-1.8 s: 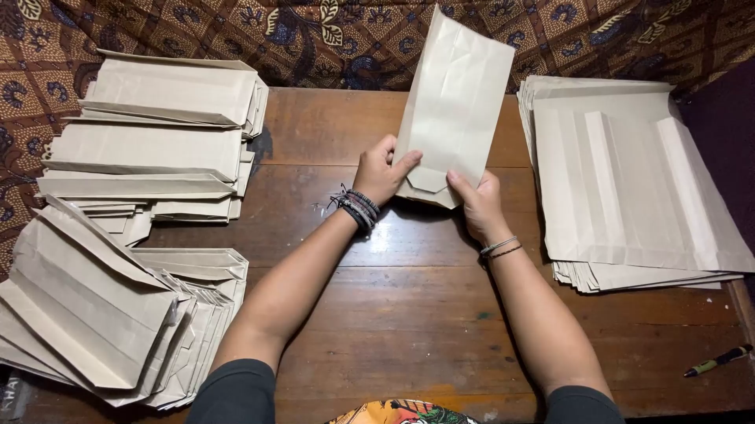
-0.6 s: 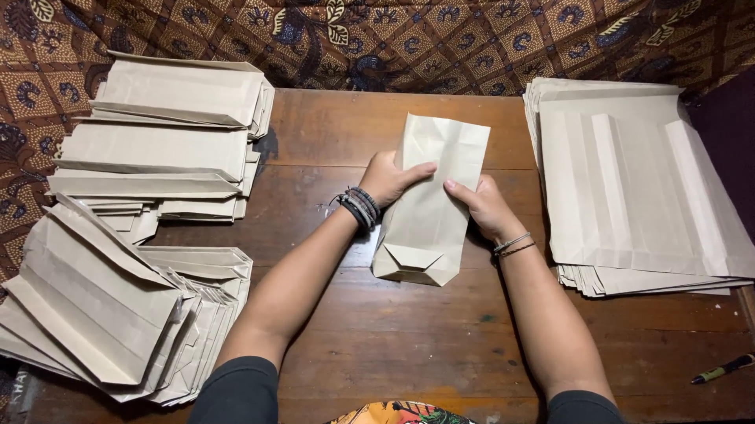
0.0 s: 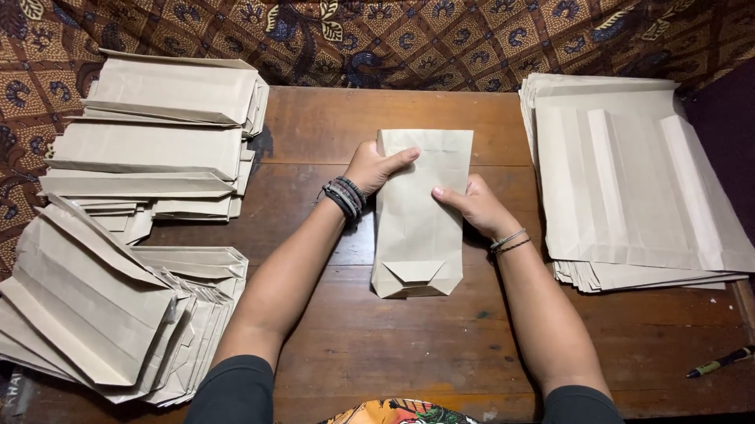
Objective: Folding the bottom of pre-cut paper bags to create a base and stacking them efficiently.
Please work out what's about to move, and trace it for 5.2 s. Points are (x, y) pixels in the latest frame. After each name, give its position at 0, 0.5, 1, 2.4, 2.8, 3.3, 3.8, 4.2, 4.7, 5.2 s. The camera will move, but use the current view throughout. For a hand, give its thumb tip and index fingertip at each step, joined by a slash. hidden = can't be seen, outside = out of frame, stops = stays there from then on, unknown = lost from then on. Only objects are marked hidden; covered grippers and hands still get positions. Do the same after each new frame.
beige paper bag: (421, 212) (417, 222) (421, 226) (443, 164) (440, 153) (448, 136) (456, 122) (467, 114) (430, 162) (425, 194)
left hand: (424, 154)/(412, 155) (404, 138)/(383, 159) (394, 126)/(372, 154) (427, 159)/(404, 177) (427, 152)/(408, 168) (429, 151)/(411, 167) (431, 157)/(412, 171) (437, 162)/(413, 174) (428, 157)/(412, 168) (423, 147)/(408, 167)
right hand: (423, 184)/(425, 188) (419, 200)/(422, 201) (419, 203)/(423, 205) (452, 157)/(453, 171) (437, 163)/(443, 176) (435, 165)/(442, 177) (432, 165)/(441, 177) (451, 155)/(450, 168) (447, 168)/(448, 186) (428, 176)/(436, 192)

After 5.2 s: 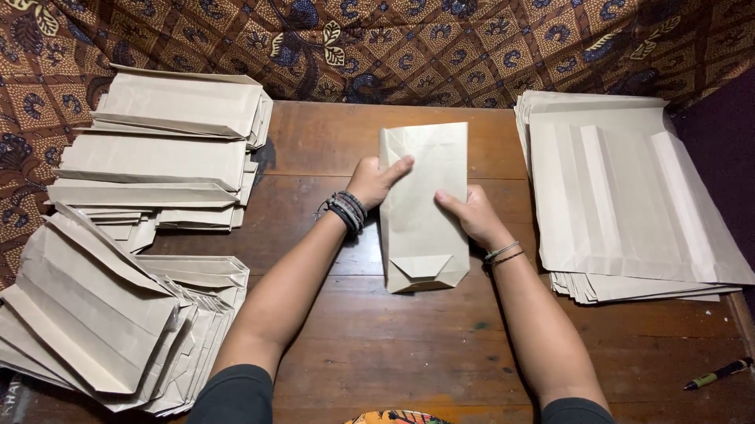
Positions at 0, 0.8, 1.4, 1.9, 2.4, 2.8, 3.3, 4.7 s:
beige paper bag: (425, 206) (414, 244) (421, 253) (428, 224) (439, 183) (445, 159) (453, 130) (434, 147)
left hand: (422, 160)/(408, 180) (409, 158)/(395, 178) (404, 148)/(385, 176) (424, 168)/(403, 181) (435, 176)/(414, 187) (430, 170)/(411, 180) (432, 171)/(408, 183) (403, 198)/(427, 173)
right hand: (428, 188)/(435, 204) (427, 183)/(431, 200) (424, 190)/(429, 205) (451, 169)/(450, 189) (454, 164)/(452, 181) (442, 174)/(449, 187) (443, 171)/(443, 185) (447, 200)/(444, 189)

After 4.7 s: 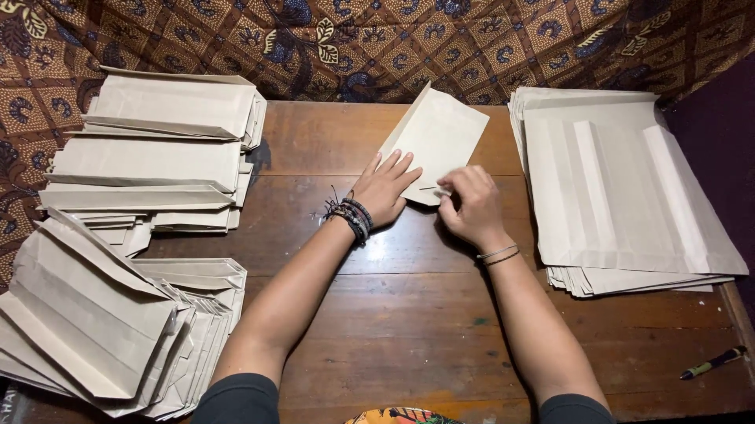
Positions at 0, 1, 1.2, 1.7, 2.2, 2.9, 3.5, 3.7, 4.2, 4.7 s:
beige paper bag: (429, 145) (441, 151) stops
left hand: (400, 196)/(423, 170) (388, 179)/(395, 171) (394, 185)/(395, 181) (384, 181)/(381, 179) (386, 179)/(380, 182) (391, 180)/(383, 180) (387, 182)/(384, 181) (385, 182)/(380, 182) (384, 176)/(377, 178) (385, 177)/(377, 175)
right hand: (444, 197)/(440, 186) (421, 197)/(420, 189) (411, 184)/(413, 185) (400, 183)/(400, 182) (400, 180)/(402, 179) (402, 177)/(407, 181) (404, 183)/(410, 185) (404, 182)/(409, 184) (406, 174)/(415, 178) (405, 177)/(417, 178)

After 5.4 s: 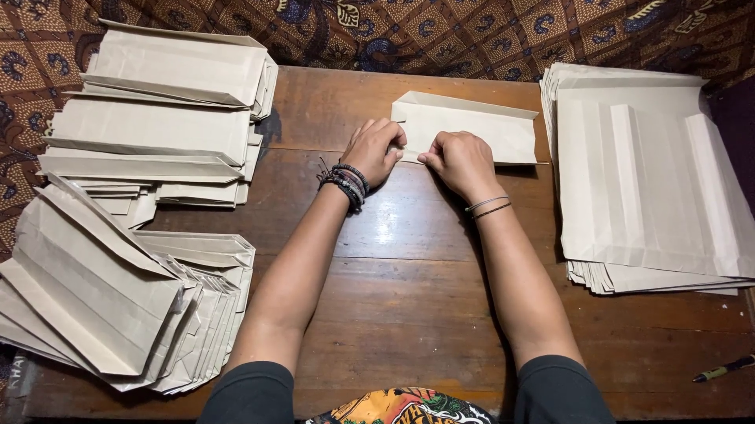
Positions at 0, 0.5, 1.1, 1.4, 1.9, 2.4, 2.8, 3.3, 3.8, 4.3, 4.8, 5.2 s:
beige paper bag: (464, 131) (463, 130) (432, 115) (418, 121) (412, 124) (412, 129) (416, 140) stops
left hand: (401, 154)/(399, 144) (399, 152)/(400, 153) (420, 175)/(419, 170) (434, 182)/(427, 175) (434, 181)/(439, 144) (433, 186)/(436, 151) (440, 191)/(435, 168) (442, 191)/(447, 155) stops
right hand: (425, 157)/(436, 158) (425, 158)/(436, 158) (432, 156)/(458, 105) (438, 158)/(465, 107) (443, 153)/(454, 115) (443, 149)/(444, 119) (444, 144)/(448, 114) (450, 140)/(457, 108) (447, 132)/(457, 105) (454, 115)/(463, 91) stops

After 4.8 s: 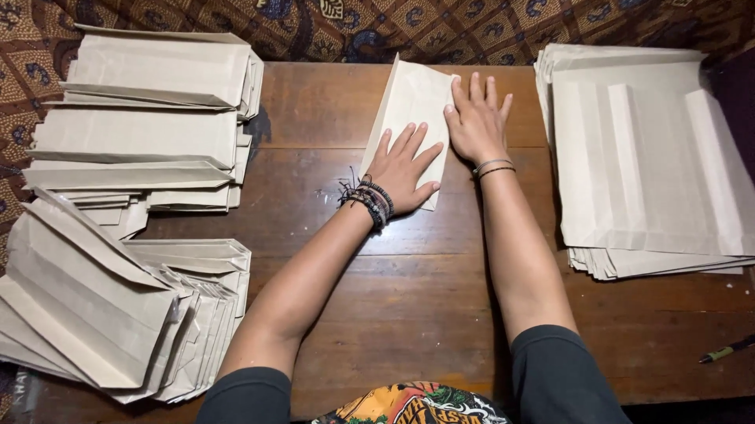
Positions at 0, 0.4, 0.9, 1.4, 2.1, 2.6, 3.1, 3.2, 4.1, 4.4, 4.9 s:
left hand: (437, 185)/(440, 146) (437, 185)/(440, 145) (435, 177)/(438, 144) (435, 176)/(439, 142) (435, 179)/(438, 146) (435, 181)/(438, 147) (440, 189)/(440, 160) (448, 181)/(434, 160) (444, 174)/(443, 139) stops
right hand: (448, 104)/(456, 78) (452, 103)/(458, 78) (446, 133)/(448, 105) (439, 204)/(438, 172) (442, 163)/(445, 132) (448, 123)/(453, 93) (448, 129)/(451, 104) (448, 130)/(450, 104) (450, 125)/(455, 97) (450, 126)/(455, 95) (447, 118)/(452, 92)

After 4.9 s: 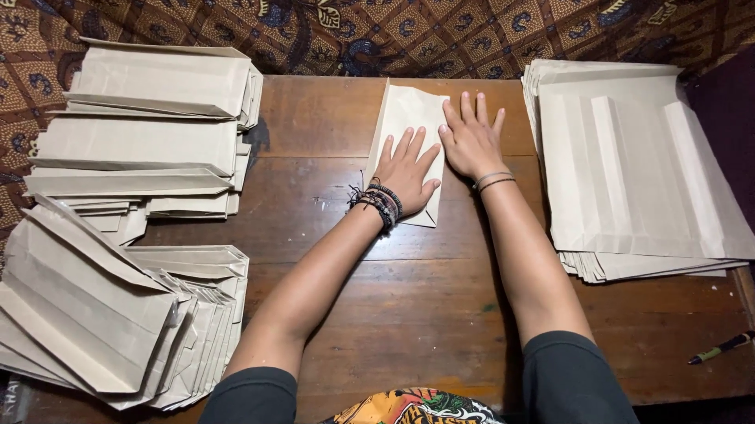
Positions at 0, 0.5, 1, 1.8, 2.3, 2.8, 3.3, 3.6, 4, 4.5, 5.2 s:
beige paper bag: (408, 154) (408, 150) (410, 153) (410, 171) (408, 173) (408, 173) (409, 166) (410, 167) (409, 167) (412, 167) (421, 147)
left hand: (439, 182)/(437, 147) (437, 178)/(437, 145) (436, 175)/(438, 144) (437, 196)/(438, 161) (439, 201)/(436, 162) (439, 200)/(436, 163) (439, 191)/(436, 157) (438, 188)/(438, 155) (439, 188)/(437, 155) (447, 247)/(441, 207) (452, 197)/(442, 185)
right hand: (440, 128)/(445, 103) (443, 148)/(444, 122) (441, 232)/(436, 200) (442, 177)/(442, 169) (436, 171)/(438, 147) (432, 122)/(446, 103) (432, 166)/(442, 137) (430, 218)/(441, 182) (438, 260)/(439, 224) (464, 168)/(459, 162) (440, 192)/(441, 186)

